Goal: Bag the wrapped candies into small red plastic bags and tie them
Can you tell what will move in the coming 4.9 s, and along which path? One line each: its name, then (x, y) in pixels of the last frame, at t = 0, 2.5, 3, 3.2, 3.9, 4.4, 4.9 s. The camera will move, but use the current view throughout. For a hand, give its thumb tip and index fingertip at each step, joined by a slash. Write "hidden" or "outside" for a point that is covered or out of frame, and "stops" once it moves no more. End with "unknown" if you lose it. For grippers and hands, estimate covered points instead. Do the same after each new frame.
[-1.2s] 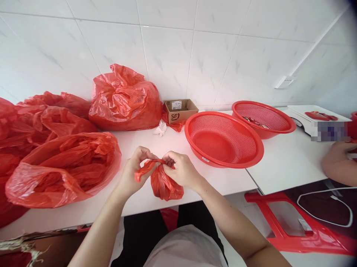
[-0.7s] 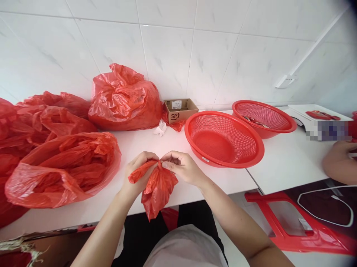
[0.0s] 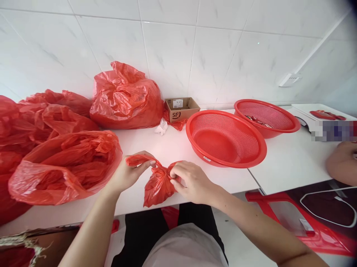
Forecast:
red plastic colander basket: (226, 139) (226, 139) (245, 126) (241, 118) (278, 113) stops
red plastic colander basket: (267, 118) (269, 116) (326, 93) (298, 104) (219, 134) (212, 132) (212, 132)
large open red bag of spare bags: (67, 167) (67, 167) (67, 167) (67, 167) (76, 166) (79, 164) (88, 161)
left hand: (153, 162)/(155, 164) (155, 178)/(158, 166) (221, 137)/(218, 133) (238, 146)/(228, 136) (87, 149)/(84, 150) (75, 137)/(65, 142) (49, 122)/(70, 124)
right hand: (173, 180)/(172, 179) (263, 132)/(273, 126) (308, 124)/(334, 115) unknown

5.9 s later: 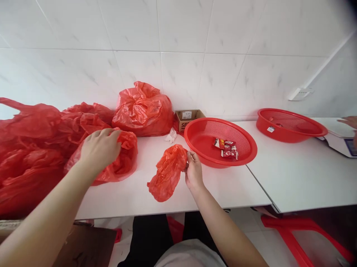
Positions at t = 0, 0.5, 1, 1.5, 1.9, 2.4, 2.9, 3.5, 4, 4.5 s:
large open red bag of spare bags: (106, 157) (115, 153) stops
small red plastic bag: (167, 173) (180, 179) (175, 176) (179, 182) (169, 190) (179, 185) (190, 192) (191, 183) (188, 190) (193, 184)
red and yellow candy packet: (221, 144) (221, 144) (221, 144) (221, 144) (221, 144) (221, 144) (221, 141) (204, 145) (189, 178) (201, 175)
left hand: (122, 141)/(124, 133) (155, 159)/(154, 163) (160, 183)/(151, 166) (158, 180)/(155, 171) (141, 182)/(139, 173) (152, 188)/(159, 181) (167, 184)/(169, 175) (171, 178)/(166, 166) (171, 180)/(168, 167) (174, 180)/(171, 164)
right hand: (188, 151)/(186, 156) (215, 160)/(213, 165) (199, 162)/(200, 165) (181, 191)/(175, 187) (200, 192)/(191, 176) (206, 198)/(197, 172) (218, 144)/(214, 134) (208, 145)/(199, 138) (188, 179)/(186, 171) (219, 153)/(216, 148)

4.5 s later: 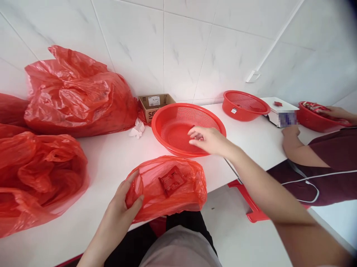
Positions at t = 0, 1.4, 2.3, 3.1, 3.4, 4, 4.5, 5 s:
small red plastic bag: (167, 188) (163, 190) (158, 193) (163, 195) (165, 196) (164, 196) (161, 199) (157, 195)
dark red candy packet with white label: (198, 137) (154, 196) stops
small red and white candy packet: hidden (193, 134) (160, 178) (172, 194) stops
red candy packet with white ends: (202, 141) (202, 141) (202, 141) (201, 143) (199, 143) (192, 132) (156, 208) (156, 208)
left hand: (142, 192)/(138, 171) (125, 189)/(125, 192) (114, 194)/(121, 192) unknown
right hand: (192, 146)/(188, 140) (197, 140)/(193, 135) (177, 177)/(167, 178) (200, 149)/(198, 143) (200, 149)/(194, 139) (189, 133)/(188, 138) (188, 164)/(186, 151) (191, 151)/(188, 142)

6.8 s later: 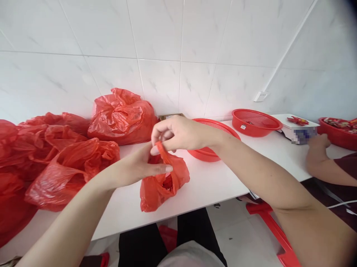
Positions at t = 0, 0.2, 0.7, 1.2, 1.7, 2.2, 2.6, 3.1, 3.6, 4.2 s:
small red plastic bag: (164, 182) (159, 184) (156, 171) (166, 178) (161, 166) (165, 186) (164, 174) (161, 187) stops
left hand: (138, 134)/(145, 137) (152, 138)/(151, 151) (158, 157)/(160, 158) (156, 153)/(164, 144) (140, 156)/(153, 157) (163, 160)/(164, 169) (161, 168)/(162, 166) (158, 167)/(159, 166) (148, 165)/(150, 164) (168, 185)/(167, 179)
right hand: (157, 149)/(162, 147) (152, 145)/(150, 138) (163, 142)/(158, 140) (167, 144)/(166, 151) (168, 133)/(172, 141) (161, 151)/(158, 146) (169, 166)/(165, 160) (165, 169)/(162, 162) (172, 172)/(172, 176) (164, 180)/(162, 176)

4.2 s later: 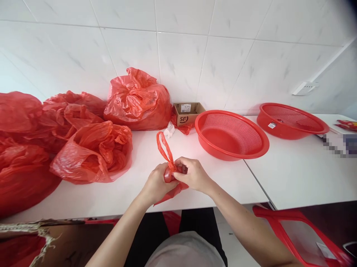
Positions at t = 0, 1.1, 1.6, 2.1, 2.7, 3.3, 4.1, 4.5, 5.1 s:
small red plastic bag: (172, 182) (173, 180) (174, 180) (174, 179) (171, 179) (174, 182) (43, 190) hidden hidden
left hand: (178, 180)/(177, 173) (159, 180)/(159, 183) (176, 185)/(170, 164) (175, 183)/(171, 171) (173, 183)/(171, 170) (175, 175)/(174, 171) (72, 158)/(52, 160) unknown
right hand: (174, 174)/(173, 170) (187, 170)/(187, 174) (173, 198)/(174, 164) (172, 190)/(173, 164) (172, 190)/(174, 163) (180, 179)/(177, 166) (189, 169)/(187, 168) (186, 172)/(186, 171) (184, 171)/(183, 170)

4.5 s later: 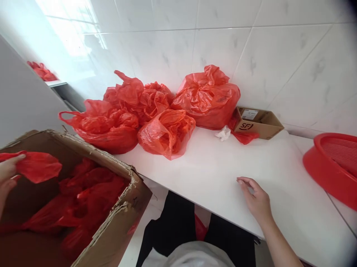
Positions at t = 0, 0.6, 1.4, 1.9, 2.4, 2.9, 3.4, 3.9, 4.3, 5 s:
red plastic colander basket: (337, 167) (337, 167) (337, 167) (337, 167) (337, 167) (337, 167) (337, 167) (337, 167) (337, 167) outside
small red plastic bag: hidden hidden (204, 118) (250, 163) (265, 176) (258, 180) (243, 168) (244, 182) (258, 183) (258, 196)
right hand: (241, 182)/(238, 181) (239, 179)/(235, 178) (219, 122)/(216, 122) (269, 146)/(263, 150) (297, 158)/(296, 161) (274, 172)/(282, 164) (271, 175)/(268, 172) (266, 180)/(260, 170) (295, 180)/(287, 169) (342, 179)/(346, 170)

